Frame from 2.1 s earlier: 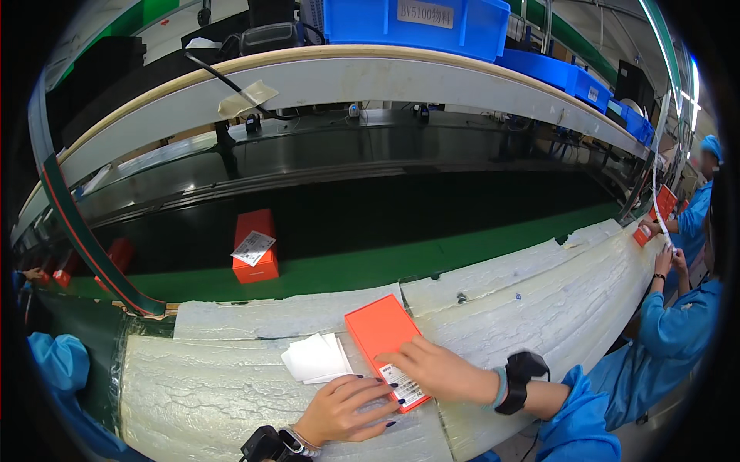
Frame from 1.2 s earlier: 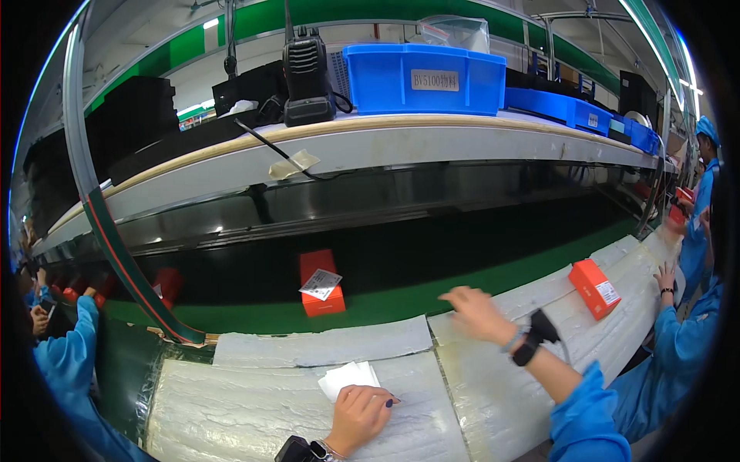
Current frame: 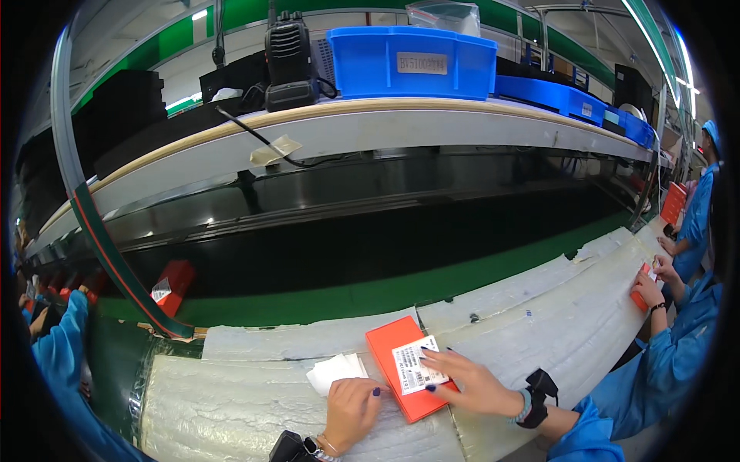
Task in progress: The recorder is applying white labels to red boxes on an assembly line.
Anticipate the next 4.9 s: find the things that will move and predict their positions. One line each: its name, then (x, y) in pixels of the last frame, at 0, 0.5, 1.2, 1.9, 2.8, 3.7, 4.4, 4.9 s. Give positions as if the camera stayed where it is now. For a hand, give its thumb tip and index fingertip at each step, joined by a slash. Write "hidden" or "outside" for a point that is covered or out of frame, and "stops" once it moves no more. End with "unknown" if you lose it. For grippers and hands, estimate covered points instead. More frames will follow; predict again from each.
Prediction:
red box: (408, 367) (404, 361) (404, 361) (404, 361) (401, 363) (643, 289) stops
white barcode label: (420, 364) (399, 396) (401, 365) (417, 384) (415, 389) (592, 292) (592, 292) hidden
stack of white backing papers: (336, 373) (336, 373) (336, 373) (336, 373) (336, 373) (352, 374) stops
left hand: (380, 394)/(384, 388) (385, 398)/(381, 391) (306, 369)/(308, 366) (392, 406)/(386, 406) (395, 409)/(387, 409) (367, 392)/(336, 355) (349, 401)/(329, 359) (348, 395)/(328, 360)
right hand: (433, 390)/(422, 362) (409, 386)/(375, 373) (438, 369)/(417, 353) (421, 374)/(399, 357) (403, 388)/(392, 372) (393, 367)/(379, 355) (368, 373)/(353, 360) (368, 374)/(352, 360)

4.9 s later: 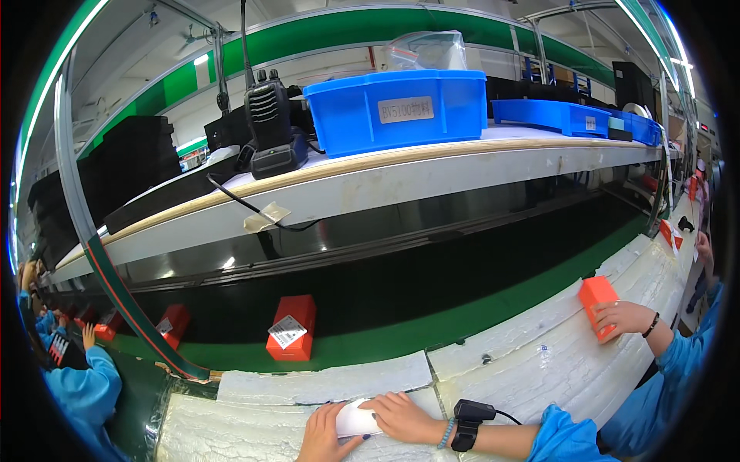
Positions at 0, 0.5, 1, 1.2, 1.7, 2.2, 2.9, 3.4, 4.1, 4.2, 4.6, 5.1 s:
red box: (291, 328) (291, 328) (291, 328) (291, 328) (291, 328) (345, 318) (407, 410) (416, 411) stops
white barcode label: (287, 331) (287, 331) (287, 331) (287, 331) (287, 331) (322, 321) (338, 440) outside outside outside outside (372, 451)
left hand: (360, 437)/(339, 405) (363, 437)/(354, 419) (374, 444)/(365, 426) (376, 443)/(366, 424) (383, 441)/(369, 420) (385, 440)/(371, 418) (391, 435)/(387, 430) (390, 433)/(392, 430) (354, 433)/(371, 417) (347, 427)/(363, 412) (359, 426)/(364, 415) (397, 461)/(412, 451)
right hand: (379, 417)/(363, 404) (380, 417)/(364, 404) (381, 417)/(365, 404) (381, 418)/(364, 404) (371, 374)/(367, 344) (346, 339)/(366, 318) (422, 447)/(423, 406) (447, 456)/(433, 441) (424, 455)/(409, 436) (442, 425)/(440, 419) (462, 408)/(447, 371) (433, 415)/(411, 397)

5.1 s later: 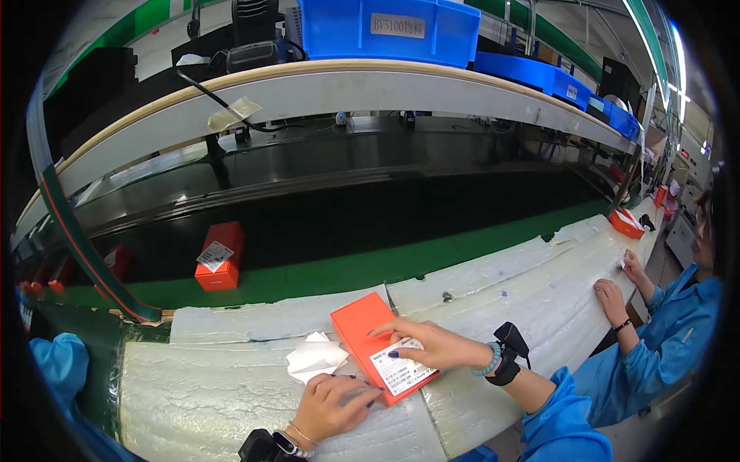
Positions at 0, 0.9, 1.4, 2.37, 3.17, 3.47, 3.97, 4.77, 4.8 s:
red box: (383, 346) (383, 346) (383, 346) (488, 299) (615, 281) stops
red box: (220, 256) (220, 256) (220, 256) (220, 256) (318, 234) (348, 278) (387, 350) stops
white barcode label: (215, 256) (215, 256) (215, 256) (215, 256) (318, 235) (347, 278) (386, 382) (375, 350) (378, 342)
left hand: (362, 404)/(378, 393) (372, 417)/(385, 397) (374, 417)/(389, 400) (326, 368)/(316, 349) (332, 376)/(332, 360) (332, 377)/(334, 363) (359, 386)/(361, 386) (283, 358)/(285, 352) (278, 354)/(277, 349)
right hand: (398, 353)/(374, 331) (395, 358)/(374, 338) (395, 360)/(375, 342) (477, 313)/(472, 303) (305, 265)/(328, 246) (350, 316)/(360, 274) (407, 407)/(391, 374) (407, 356)/(391, 350) (412, 346)/(399, 339)

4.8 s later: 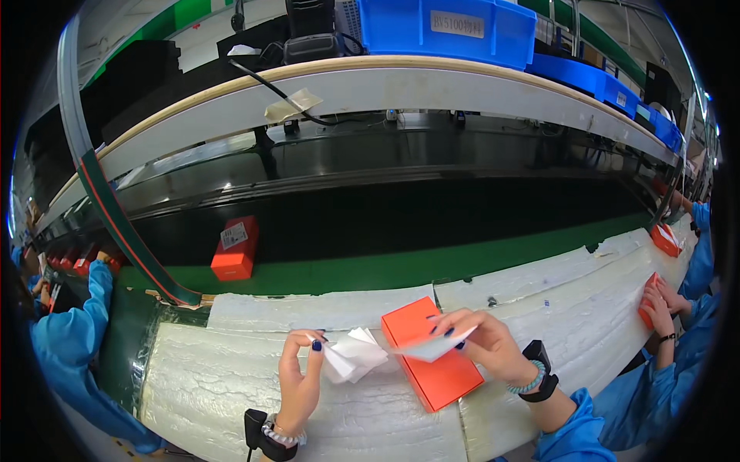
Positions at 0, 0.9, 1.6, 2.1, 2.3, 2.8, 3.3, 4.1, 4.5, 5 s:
red box: (431, 353) (431, 353) (431, 353) (431, 353) (428, 351) (459, 338) (653, 299) stops
red box: (235, 248) (235, 248) (235, 248) (235, 248) (235, 248) (235, 248) (235, 248) (235, 248) (235, 248) (387, 235)
white barcode label: (434, 345) (464, 365) (460, 364) (456, 369) (448, 377) (542, 334) (595, 298) hidden hidden hidden
white barcode label: (234, 236) (234, 236) (234, 236) (234, 236) (234, 236) (234, 236) (234, 236) (234, 236) (234, 236) (384, 220)
left hand: (319, 347)/(319, 342) (397, 408)/(412, 397) (406, 419)/(425, 405) (408, 416)/(427, 403) (408, 416)/(426, 404) (371, 384)/(374, 374) (422, 413)/(430, 403) (425, 412)/(433, 397) (426, 411)/(436, 395) (418, 408)/(426, 396)
right hand: (455, 350)/(445, 342) (441, 362)/(421, 332) (439, 366)/(418, 338) (439, 364)/(418, 345) (435, 377)/(414, 355) (455, 368)/(449, 355) (447, 413)/(419, 400) (396, 440)/(373, 431) (395, 439)/(375, 428) (385, 279)/(388, 247)

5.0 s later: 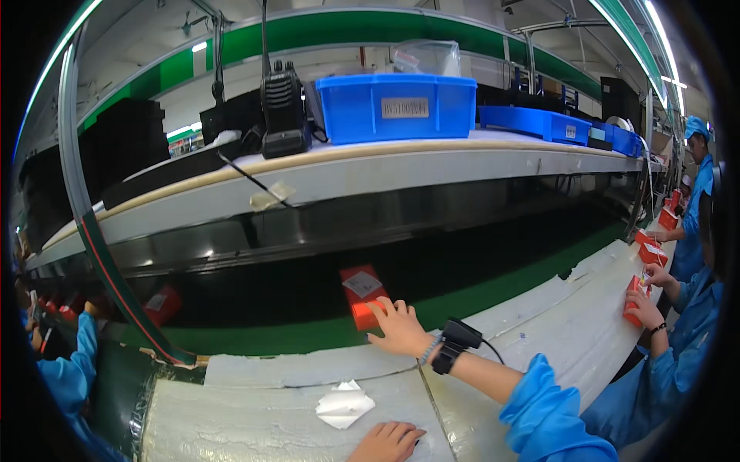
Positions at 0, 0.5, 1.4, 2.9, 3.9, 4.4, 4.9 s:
red box: (365, 296) (386, 298) (416, 408) (416, 408) (414, 406) (475, 372) (564, 312)
white barcode label: (362, 283) (384, 282) (408, 422) (437, 415) (427, 428) (525, 366) (578, 313)
left hand: (413, 444)/(419, 433) (419, 444)/(423, 433) (396, 431)/(398, 430) (394, 453)/(400, 442) outside/(427, 451) (362, 424)/(351, 400) (344, 419)/(346, 404)
right hand: (369, 335)/(369, 307) (379, 312)/(396, 291) (437, 427)/(416, 411) (429, 418)/(403, 397) (434, 436)/(410, 419) (472, 395)/(468, 386) (421, 402)/(401, 385)

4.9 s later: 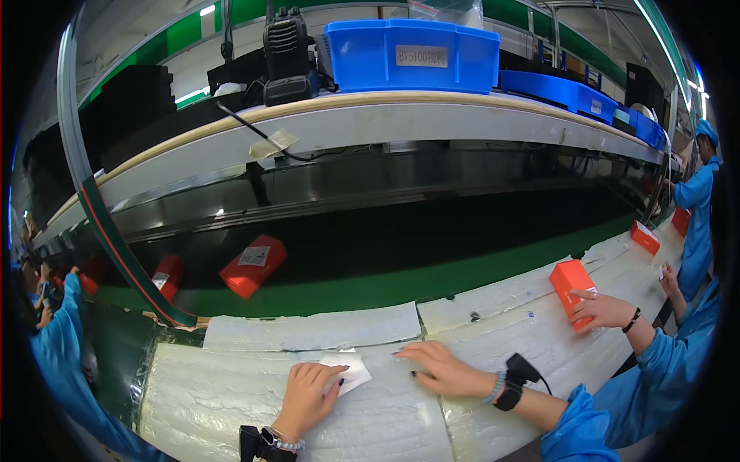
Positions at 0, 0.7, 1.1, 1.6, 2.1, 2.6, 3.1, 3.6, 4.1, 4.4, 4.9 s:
red box: (253, 266) (253, 266) (253, 266) (253, 266) (253, 266) (316, 258) (343, 253) (385, 280) (403, 376) (406, 373) (408, 368)
white barcode label: (253, 255) (253, 255) (253, 255) (253, 255) (253, 255) (320, 247) (340, 244) (371, 273) (348, 432) (373, 429) (362, 446)
stack of white backing papers: (346, 372) (344, 370) (346, 372) (347, 372) (349, 368) (351, 371) (359, 360) (352, 358) (336, 362) stops
left hand: (339, 387)/(342, 371) (345, 390)/(339, 378) (354, 391)/(340, 372) (353, 390)/(340, 376) (354, 389)/(344, 376) (358, 394)/(351, 370) (364, 381)/(354, 355) (357, 373)/(349, 352) (392, 382)/(388, 377) (383, 385)/(378, 382) (403, 399)/(403, 392)
right hand: (419, 374)/(400, 355) (367, 389)/(349, 367) (370, 386)/(357, 365) (367, 386)/(355, 362) (372, 377)/(362, 352) (305, 275)/(328, 261) (325, 264)/(349, 235) (393, 283)/(401, 263) (423, 421)/(413, 377) (436, 417)/(421, 395) (437, 395)/(421, 378)

